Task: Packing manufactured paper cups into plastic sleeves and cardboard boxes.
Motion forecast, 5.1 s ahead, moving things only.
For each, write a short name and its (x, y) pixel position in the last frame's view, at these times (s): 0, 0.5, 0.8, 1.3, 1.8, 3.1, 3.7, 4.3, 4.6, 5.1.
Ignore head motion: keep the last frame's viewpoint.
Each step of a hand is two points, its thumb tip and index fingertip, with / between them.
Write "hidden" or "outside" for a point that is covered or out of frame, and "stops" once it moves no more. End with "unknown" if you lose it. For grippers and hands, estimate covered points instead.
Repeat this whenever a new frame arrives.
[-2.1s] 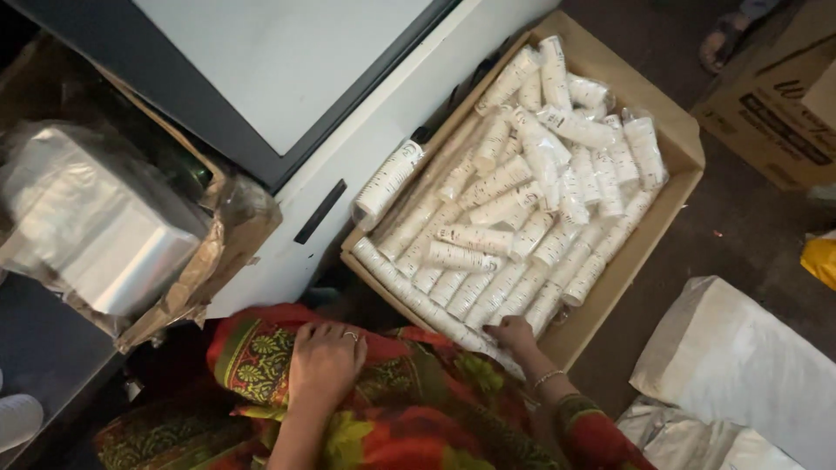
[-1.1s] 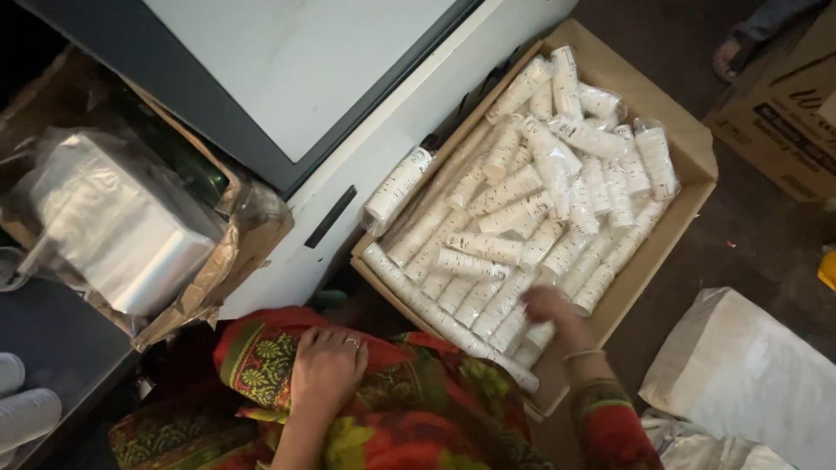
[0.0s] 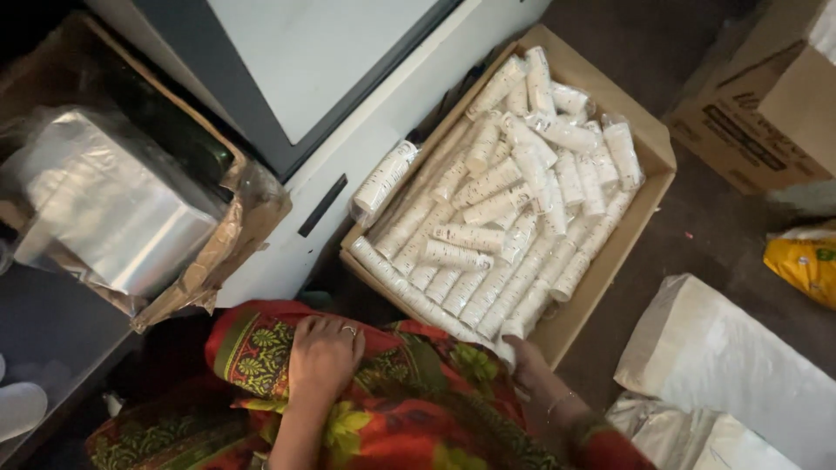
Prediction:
wrapped sleeve of paper cups: (458, 257) (458, 257) (458, 257) (458, 299) (558, 319) (568, 313) stops
wrapped sleeve of paper cups: (520, 236) (520, 236) (520, 236) (520, 236) (520, 236) (523, 249) (557, 382) (544, 363) (541, 355) (535, 335)
left hand: (361, 332)/(351, 334) (357, 336)/(346, 341) (358, 338)/(346, 342) (356, 336)/(344, 342) (356, 340)/(345, 344) (362, 343)/(351, 348) (367, 341)/(355, 345) (381, 349)/(370, 349) (378, 349)/(368, 346) (374, 348)/(364, 345)
right hand: (504, 336)/(502, 341) (513, 318)/(534, 313) (517, 321)/(531, 322) (454, 316)/(456, 289) (560, 322)/(543, 306) (521, 249)/(539, 257) (537, 353)/(539, 349) (538, 351)/(538, 348) (539, 347)/(550, 341) (548, 327)/(564, 319)

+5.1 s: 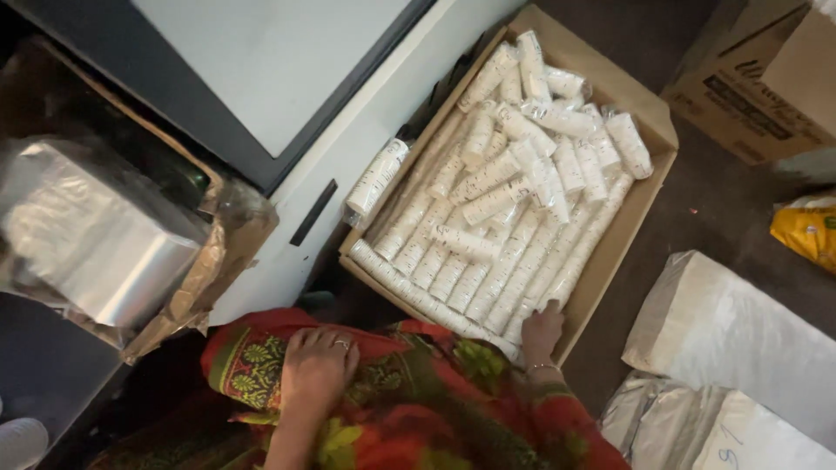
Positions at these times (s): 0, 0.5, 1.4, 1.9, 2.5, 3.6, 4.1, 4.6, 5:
wrapped sleeve of paper cups: (378, 178) (378, 178) (378, 178) (378, 178) (378, 178) (378, 178) (360, 186) (358, 231) (358, 231)
wrapped sleeve of paper cups: (466, 243) (466, 243) (466, 243) (466, 243) (466, 243) (353, 234) (367, 243) stops
left hand: (354, 346)/(345, 344) (345, 348)/(333, 350) (343, 341)/(332, 347) (341, 343)/(331, 344) (339, 337)/(327, 344) stops
right hand: (535, 313)/(550, 304) (526, 307)/(546, 302) (509, 363)/(500, 336) (466, 306)/(472, 306) (422, 280)/(420, 279) (358, 234)/(355, 219) (368, 216)/(350, 173) (394, 241)/(399, 255) (381, 212)/(385, 203)

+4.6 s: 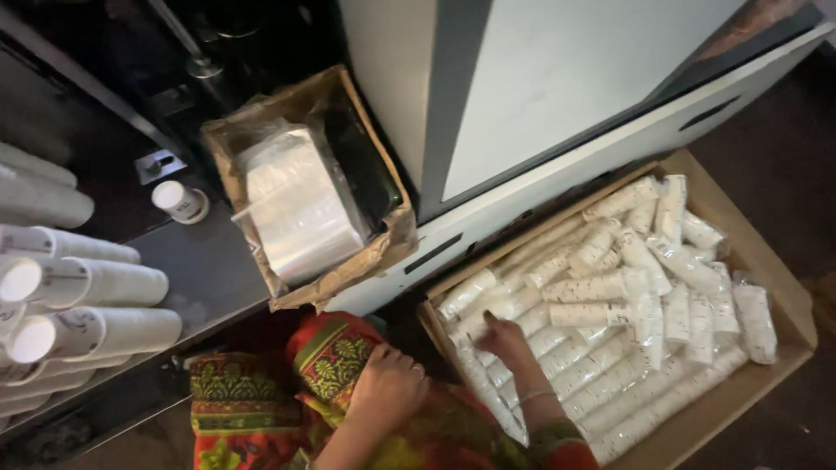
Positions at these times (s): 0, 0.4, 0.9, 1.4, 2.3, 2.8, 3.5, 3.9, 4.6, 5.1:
wrapped sleeve of paper cups: (588, 315) (588, 315) (588, 315) (588, 315) (498, 336) (506, 328) stops
wrapped sleeve of paper cups: (584, 289) (584, 289) (584, 289) (584, 289) (584, 289) (561, 312) (526, 344) stops
wrapped sleeve of paper cups: (639, 296) (639, 296) (639, 296) (639, 296) (639, 296) (639, 296) (616, 326) (524, 376) (537, 369) (537, 369)
wrapped sleeve of paper cups: hidden hidden hidden hidden (663, 308) (663, 308) (663, 308) (663, 308) (663, 308) (638, 283)
right hand: (488, 312)/(485, 326) (485, 280)/(491, 273) (485, 344)/(497, 341) (536, 283)/(535, 271) (525, 332)/(519, 319) (582, 329)/(563, 307) (559, 348)/(581, 345) (526, 380)/(520, 386) (591, 288)/(572, 265) (609, 329)/(590, 285)

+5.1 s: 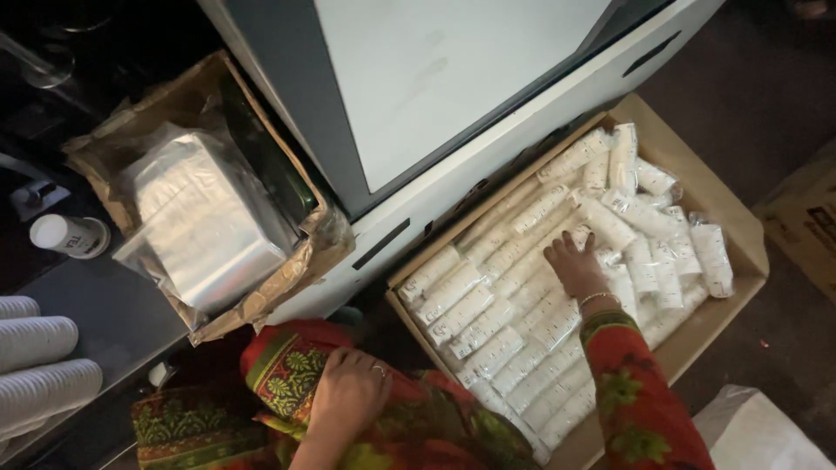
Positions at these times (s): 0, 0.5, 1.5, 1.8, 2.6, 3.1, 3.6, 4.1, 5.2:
wrapped sleeve of paper cups: (583, 248) (574, 250) (553, 263) (553, 263) (553, 263) (553, 263) (553, 263) (553, 263) hidden
wrapped sleeve of paper cups: hidden hidden (626, 312) (626, 312) (626, 312) (626, 312) (626, 312) (634, 317) (614, 348)
left hand: (388, 375)/(376, 376) (389, 373)/(378, 372) (390, 373)/(377, 370) (389, 372)/(378, 367) (390, 367)/(377, 366) (387, 367)/(378, 364) (388, 364)/(376, 363) (388, 365)/(376, 364) (389, 357)/(376, 360)
right hand: (570, 288)/(547, 247) (553, 263)/(572, 227) (557, 330)/(568, 319) (566, 321)/(546, 296) (564, 335)/(572, 343) (581, 325)/(576, 319) (592, 373)/(595, 370) (612, 352)/(619, 335) (504, 275)/(503, 268)

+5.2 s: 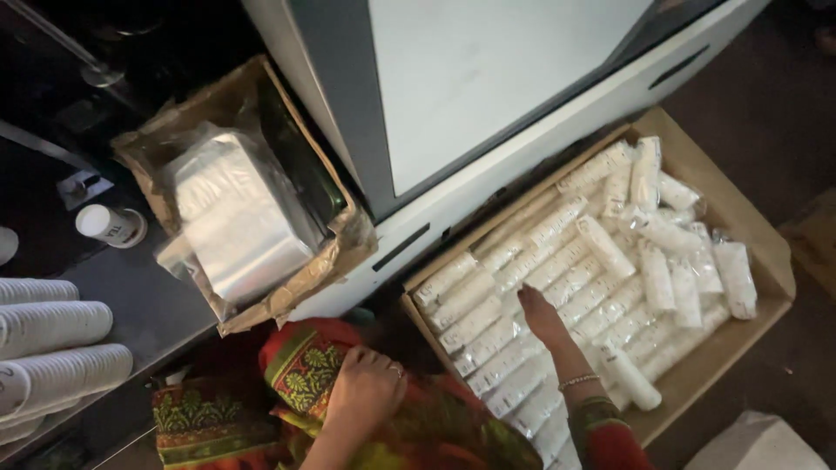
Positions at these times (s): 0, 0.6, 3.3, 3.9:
wrapped sleeve of paper cups: (606, 248) (606, 248) (507, 259) (503, 263)
right hand: (520, 295)/(519, 288) (547, 234)/(539, 217) (531, 308)/(507, 287) (579, 200)/(601, 211)

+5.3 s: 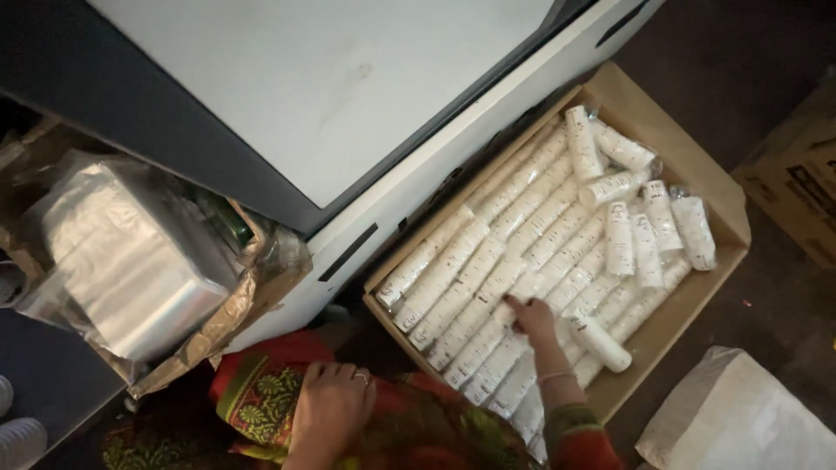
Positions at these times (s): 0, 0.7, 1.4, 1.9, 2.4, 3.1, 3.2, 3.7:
wrapped sleeve of paper cups: (601, 342) (602, 309) (519, 302) (512, 297) stops
wrapped sleeve of paper cups: (619, 239) (619, 239) (619, 239) (580, 266) (532, 313) stops
wrapped sleeve of paper cups: (647, 251) (647, 251) (647, 251) (647, 251) (647, 251) (603, 289) (596, 327) (549, 333)
right hand: (508, 294)/(520, 317) (593, 331)/(601, 325) (543, 300)/(538, 299) (577, 283)/(595, 263) (548, 346)/(532, 328) (618, 307)/(627, 281) (624, 327)/(614, 308) (582, 298)/(577, 293)

